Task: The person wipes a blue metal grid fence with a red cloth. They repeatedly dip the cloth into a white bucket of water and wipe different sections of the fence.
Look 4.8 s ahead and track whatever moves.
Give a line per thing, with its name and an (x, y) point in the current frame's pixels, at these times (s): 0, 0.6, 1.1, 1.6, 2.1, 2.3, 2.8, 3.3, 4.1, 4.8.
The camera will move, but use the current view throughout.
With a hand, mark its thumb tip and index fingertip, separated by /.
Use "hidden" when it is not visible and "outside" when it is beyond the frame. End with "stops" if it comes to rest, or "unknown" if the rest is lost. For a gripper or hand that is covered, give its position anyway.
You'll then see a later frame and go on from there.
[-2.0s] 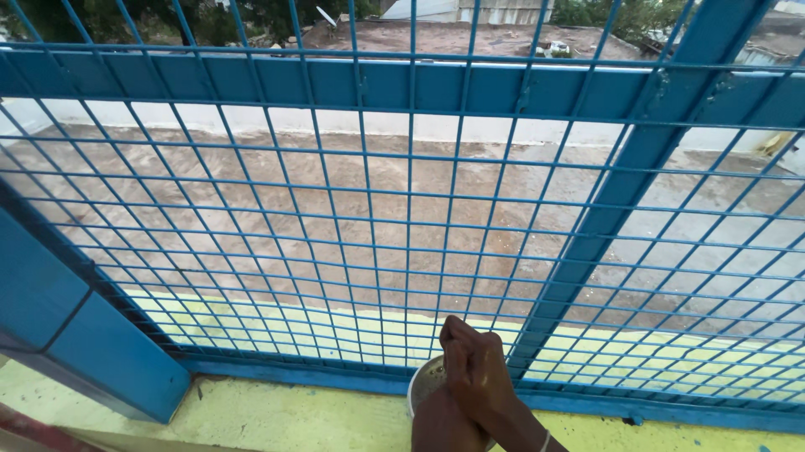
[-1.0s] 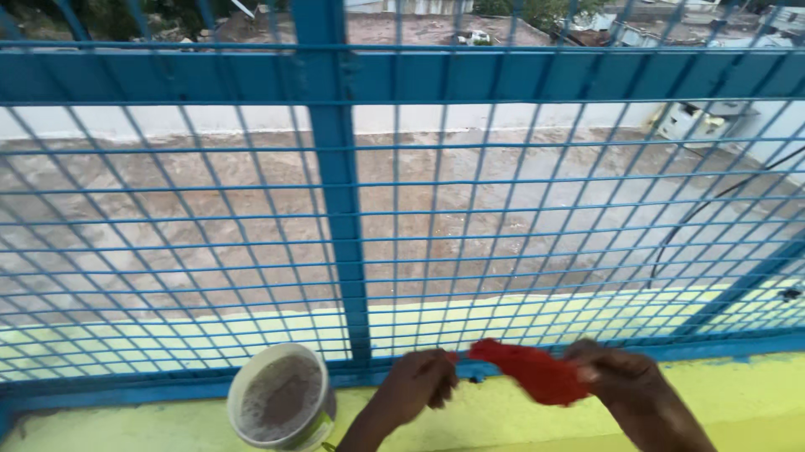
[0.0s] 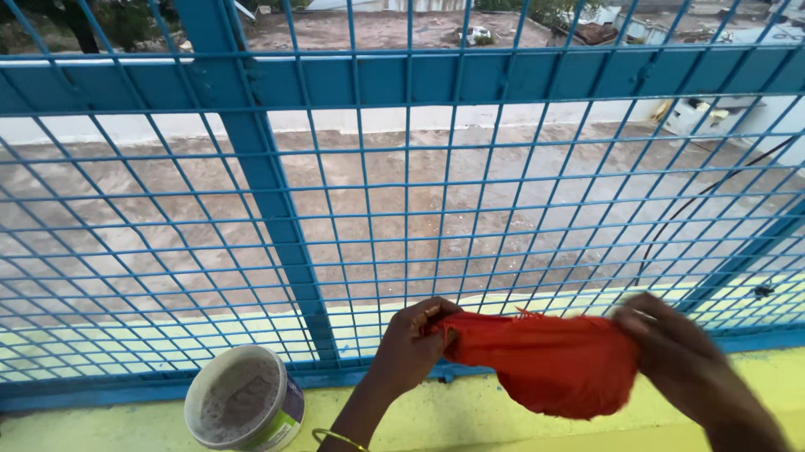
red cloth: (553, 362) (501, 355) (456, 327) (533, 367) (535, 337) (525, 351) (461, 252) (364, 233) (371, 244) (472, 256)
left hand: (449, 337)/(465, 323) (419, 320)/(420, 307) (357, 293)/(368, 287) (350, 364)/(362, 310) (467, 392)/(465, 393) (470, 365)/(477, 356) (378, 222)/(343, 207) (277, 190)/(253, 131) (315, 210)/(282, 123) (383, 188)/(380, 142)
right hand: (617, 324)/(608, 328) (559, 355)/(553, 332) (567, 351)/(562, 336) (578, 321)/(570, 326) (574, 298)/(533, 256) (567, 322)/(558, 283) (583, 227)/(605, 228) (339, 255)/(343, 196) (335, 277)/(340, 240) (453, 304)/(460, 270)

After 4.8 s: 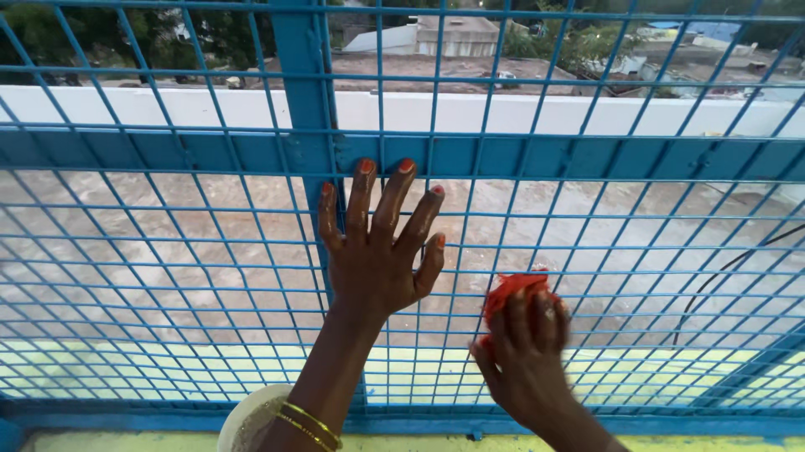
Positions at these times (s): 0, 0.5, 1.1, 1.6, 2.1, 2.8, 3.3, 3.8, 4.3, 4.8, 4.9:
red cloth: (516, 299) (445, 202) (396, 203) (641, 235) (560, 221) outside outside outside outside (694, 363) (664, 382)
left hand: (438, 231)/(440, 187) (425, 232)/(422, 184) (395, 236)/(343, 197) (427, 243)/(433, 193) (419, 229)/(422, 172) (721, 269)/(741, 222) (698, 265)/(735, 221) (692, 269)/(738, 227) (694, 271)/(735, 230) (735, 297)/(736, 237) (730, 294)/(735, 236)
right hand: (494, 347)/(504, 313) (465, 261)/(444, 236) (426, 245)/(406, 229) (625, 242)/(619, 211) (560, 251)/(549, 228) (800, 268)/outside outside (780, 328)/(793, 300) outside (663, 382)/(645, 367) (651, 404)/(626, 381)

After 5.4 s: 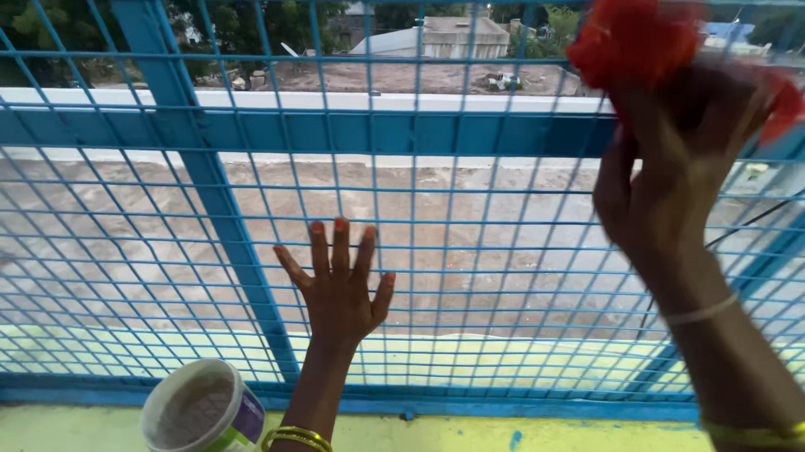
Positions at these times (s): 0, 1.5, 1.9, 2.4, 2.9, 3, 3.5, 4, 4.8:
red cloth: (642, 44) (541, 266) (480, 326) (428, 277) (393, 397) (402, 405) (419, 297) (421, 304) (425, 314)
left hand: (397, 264)/(376, 223) (385, 284)/(374, 243) (385, 285)/(376, 245) (236, 235)/(196, 191) (221, 242)/(204, 194) (218, 241)/(201, 193) (210, 246)/(194, 200) (217, 255)/(211, 210) (207, 256)/(210, 216)
right hand: (634, 138)/(609, 110) (512, 280)/(516, 242) (401, 280)/(403, 230) (419, 278)/(395, 247) (371, 428)/(381, 411) outside/(401, 441) (406, 328)/(416, 298) (415, 314)/(404, 291) (417, 333)/(408, 323)

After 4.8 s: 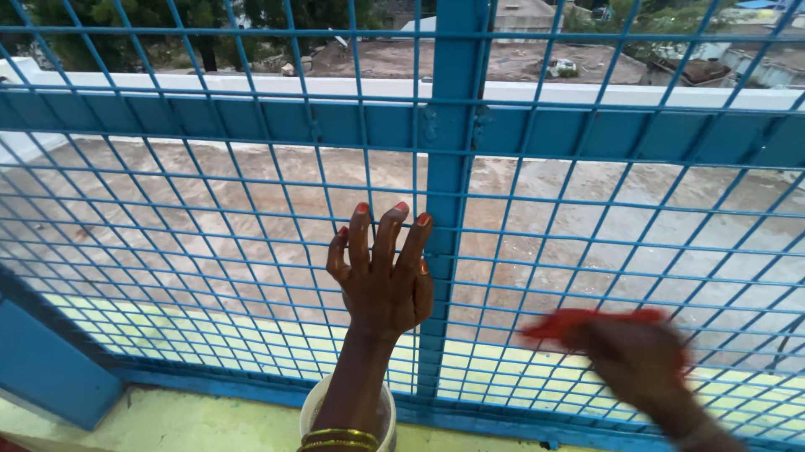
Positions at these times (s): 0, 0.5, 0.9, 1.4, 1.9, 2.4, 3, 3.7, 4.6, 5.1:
red cloth: (591, 329) (600, 368) (491, 346) (537, 379) (528, 381) (480, 351) (431, 375) (444, 387) (560, 423) outside
left hand: (416, 257)/(426, 215) (422, 255)/(430, 214) (422, 255)/(433, 213) (420, 255)/(430, 213) (419, 253)/(428, 210) (458, 345)/(421, 307) (485, 428)/(429, 396) (453, 422)/(415, 394) (477, 421)/(438, 386) (517, 439)/(466, 400)
right hand: (583, 349)/(566, 337) (646, 400)/(594, 378) (491, 366)/(465, 355) (550, 408)/(526, 375) (563, 405)/(532, 384) (477, 392)/(463, 362) (474, 400)/(449, 377) (467, 433)/(448, 406) (548, 443)/(543, 413) outside/(672, 438)

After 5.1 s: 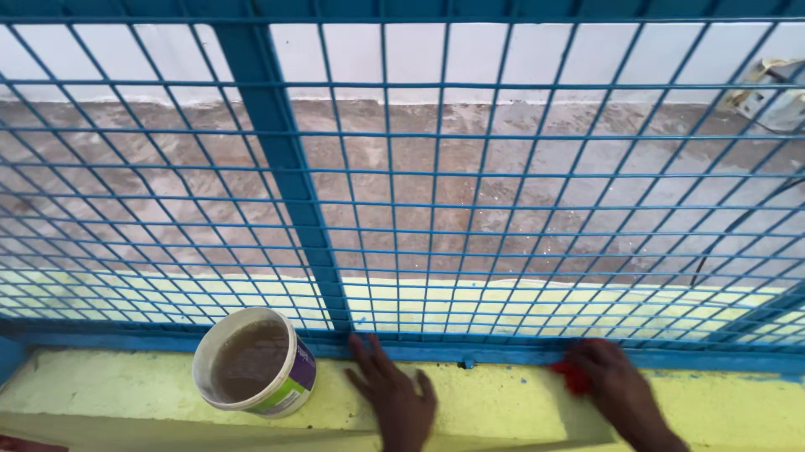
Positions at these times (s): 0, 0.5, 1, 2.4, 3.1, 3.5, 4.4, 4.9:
red cloth: (576, 372) (583, 367) (601, 355) (623, 320) (552, 320) (547, 313) (584, 283) (637, 277)
left hand: (421, 371)/(368, 338) (531, 371)/(483, 335) (533, 369)/(484, 331) (518, 379)/(474, 334) (515, 380)/(475, 336) (527, 389)/(486, 350) (588, 312)/(596, 274) (636, 313)/(652, 277)
right hand: (582, 384)/(567, 358) (587, 364)/(576, 354) (597, 369)/(586, 352) (638, 310)/(654, 285) (566, 307)/(558, 282) (557, 298)/(557, 295) (610, 304)/(611, 282) (657, 292)/(658, 281)

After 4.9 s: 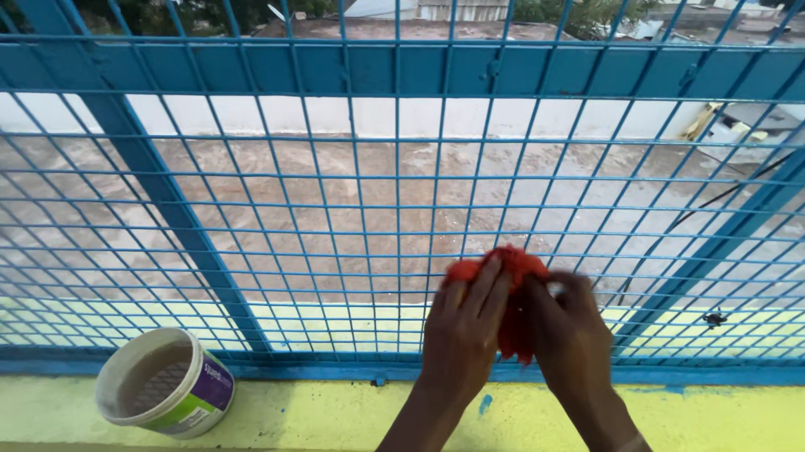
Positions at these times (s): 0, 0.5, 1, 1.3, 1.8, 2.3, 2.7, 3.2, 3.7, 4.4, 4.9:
red cloth: (503, 286) (509, 290) (521, 320) (550, 295) (586, 271) (569, 343) (706, 204) (605, 376) (697, 223) (655, 274) (575, 276)
left hand: (494, 319)/(503, 284) (495, 303)/(513, 278) (496, 350)/(499, 339) (532, 323)/(546, 300) (547, 291)/(551, 278) (546, 384)/(576, 354) (567, 244)/(573, 217) (562, 251)/(579, 204) (562, 247)/(577, 204) (557, 247)/(575, 203) (558, 244)/(570, 200)
right hand: (527, 300)/(530, 290) (532, 296)/(534, 278) (540, 353)/(539, 332) (610, 295)/(613, 283) (637, 294)/(643, 285) (614, 373)/(629, 342) (726, 235)/(737, 213) (601, 353)/(597, 333) (642, 249)/(653, 219) (613, 288)/(631, 268) (563, 298)/(559, 272)

